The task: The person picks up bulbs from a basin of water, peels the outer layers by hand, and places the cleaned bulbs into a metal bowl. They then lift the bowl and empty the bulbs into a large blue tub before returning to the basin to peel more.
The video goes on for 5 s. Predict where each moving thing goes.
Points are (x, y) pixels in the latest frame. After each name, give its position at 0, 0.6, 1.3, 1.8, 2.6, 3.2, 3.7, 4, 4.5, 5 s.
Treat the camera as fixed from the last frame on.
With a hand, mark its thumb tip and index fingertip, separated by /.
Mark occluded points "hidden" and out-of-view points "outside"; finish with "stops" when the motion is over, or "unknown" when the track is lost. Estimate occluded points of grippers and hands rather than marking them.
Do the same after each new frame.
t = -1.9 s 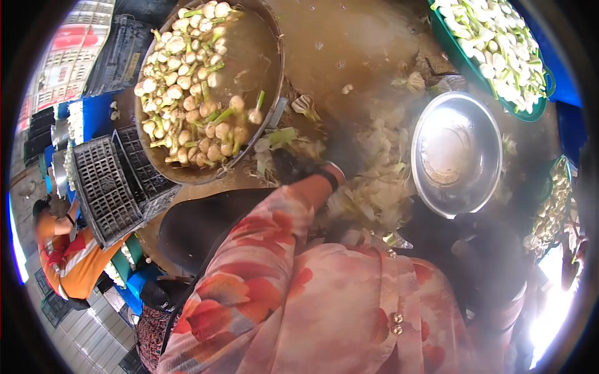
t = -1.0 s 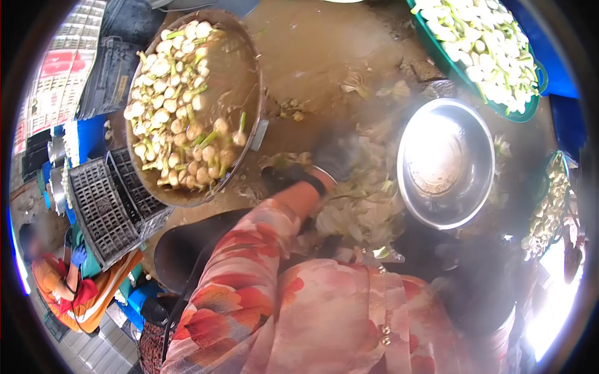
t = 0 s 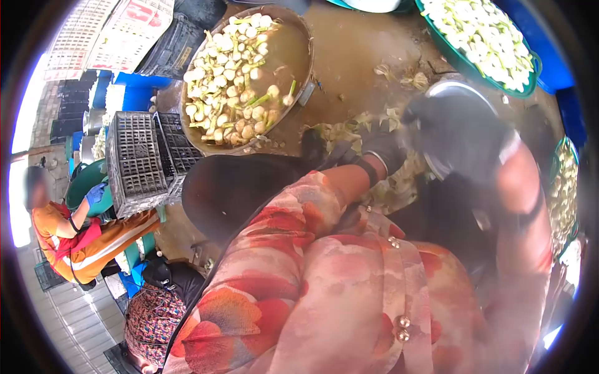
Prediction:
small white bulb with green stem: hidden hidden hidden (336, 64) (380, 125) (367, 120) (370, 125) (378, 133) (373, 116) (354, 97)
left hand: (402, 149)/(394, 130) (397, 152)/(391, 148) (287, 95)/(288, 90) (318, 55)/(320, 44) (389, 123)/(390, 98) (363, 103)/(375, 97) (377, 135)/(378, 94) (378, 152)/(384, 109) (375, 139)/(379, 105) (370, 122)/(359, 102)
right hand: (410, 133)/(419, 117) (424, 120)/(437, 115) (403, 177)/(417, 173) (379, 96)/(382, 95) (414, 120)/(416, 120) (387, 115)/(389, 109) (390, 117)/(387, 111) (392, 112)/(389, 120) (387, 121)/(397, 128) (385, 112)/(383, 114)

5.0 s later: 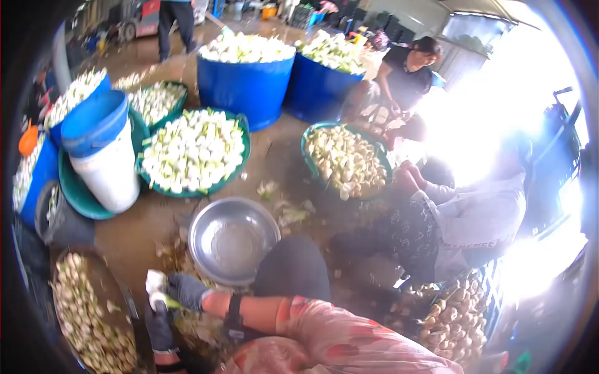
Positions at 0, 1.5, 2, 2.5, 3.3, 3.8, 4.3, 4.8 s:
small white bulb with green stem: (156, 285) (250, 235) stops
left hand: (161, 301)/(150, 292) (124, 292)/(128, 295) (69, 320)/(67, 327) (80, 323)/(72, 325) (69, 289)/(62, 289) (58, 270)/(53, 272) (90, 297)/(83, 288) (100, 319)/(94, 320)
right hand: (164, 287)/(168, 287) (182, 316)/(186, 305) (183, 313)/(188, 302) (190, 316)/(190, 307) (177, 315)/(181, 308) (181, 317)/(188, 309) (187, 321)/(189, 314) (174, 324)/(179, 316)

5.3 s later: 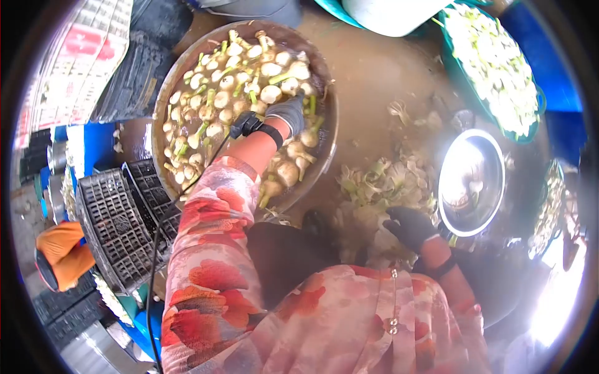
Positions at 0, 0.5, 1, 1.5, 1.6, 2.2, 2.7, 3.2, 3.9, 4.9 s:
large white bulb with thick green stem: hidden (307, 102) (421, 197) (430, 200) (437, 222) (429, 220) (432, 241) (428, 252) (422, 221) (426, 223)
left hand: (299, 120)/(298, 94) (308, 105)/(299, 86) (421, 208)/(420, 188) (436, 222)/(435, 193) (433, 235)/(435, 203) (429, 235)/(427, 201) (435, 267)/(433, 214) (438, 276)/(438, 219) (427, 237)/(423, 198) (432, 241)/(426, 197)
right hand: (388, 223)/(392, 210) (401, 224)/(399, 211) (446, 220)/(449, 212) (452, 198)/(447, 194) (436, 188)/(437, 185) (447, 229)/(449, 222) (451, 243)/(447, 227) (412, 247)/(415, 230) (438, 228)/(444, 226) (439, 199)/(444, 194)

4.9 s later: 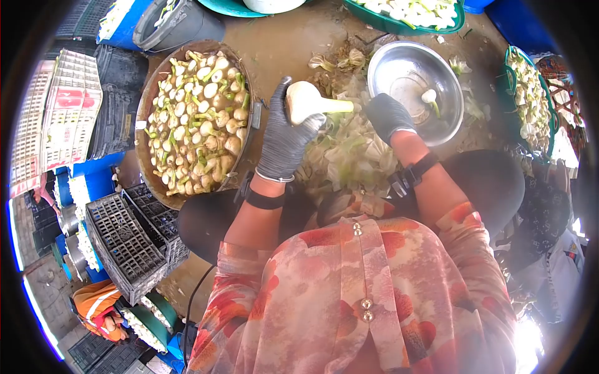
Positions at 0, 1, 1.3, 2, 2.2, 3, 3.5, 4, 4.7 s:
large white bulb with thick green stem: (305, 103) (334, 116) (327, 118) (321, 108) (323, 109) (330, 117) (332, 119) (320, 107) (334, 117)
left hand: (321, 115)/(293, 83) (345, 142)/(326, 88) (339, 146)/(325, 94) (337, 129)/(314, 87) (340, 129)/(317, 89) (343, 134)/(325, 93) (341, 137)/(327, 91) (339, 132)/(312, 84) (351, 148)/(333, 84)
right hand: (364, 106)/(371, 101) (367, 84)/(370, 84) (344, 106)/(352, 102) (341, 119)/(346, 102) (342, 118)/(347, 107) (342, 103)/(350, 101) (347, 105)/(353, 104) (359, 103)/(354, 93) (364, 87)/(365, 93)

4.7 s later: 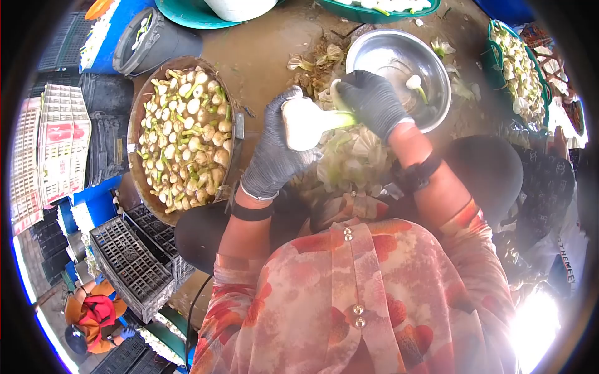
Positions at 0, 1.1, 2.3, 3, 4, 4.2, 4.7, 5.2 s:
large white bulb with thick green stem: (304, 122) (323, 142) (334, 122) (332, 120) (322, 105) (325, 107) (338, 114) (302, 101)
left hand: (326, 152)/(298, 89) (330, 168)/(321, 117) (315, 128)/(330, 103) (304, 116)/(328, 101) (329, 108)/(303, 82) (303, 91)/(302, 80) (321, 110)/(296, 75) (310, 110)/(299, 87)
right hand: (334, 85)/(338, 91) (341, 134)/(346, 130) (369, 114)/(373, 115) (373, 118)/(372, 109) (347, 88)/(330, 77) (354, 86)/(331, 78) (342, 119)/(344, 79) (326, 143)/(323, 89)

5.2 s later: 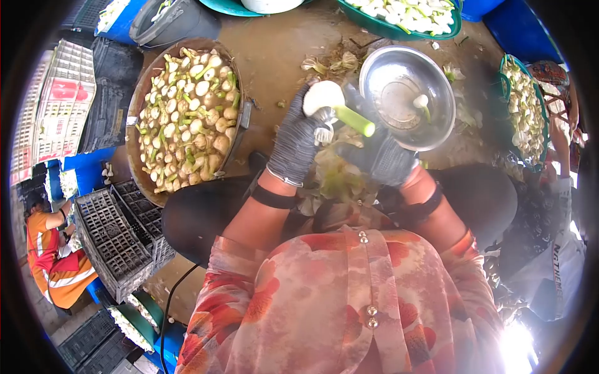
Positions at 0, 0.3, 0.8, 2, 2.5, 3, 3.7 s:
large white bulb with thick green stem: (324, 100) (328, 107) (339, 116) (342, 120) (337, 110) (339, 111) (341, 126)
left hand: (332, 111)/(322, 86) (335, 125)/(323, 95) (348, 135)/(338, 103) (344, 126)/(344, 101) (351, 125)/(331, 97) (326, 111)/(338, 91) (314, 99)/(320, 101)
right hand: (342, 145)/(349, 92) (360, 109)/(355, 97) (366, 120)/(364, 112) (367, 109)/(368, 104) (364, 109)/(368, 105) (359, 114)/(365, 115) (340, 112)/(340, 91)

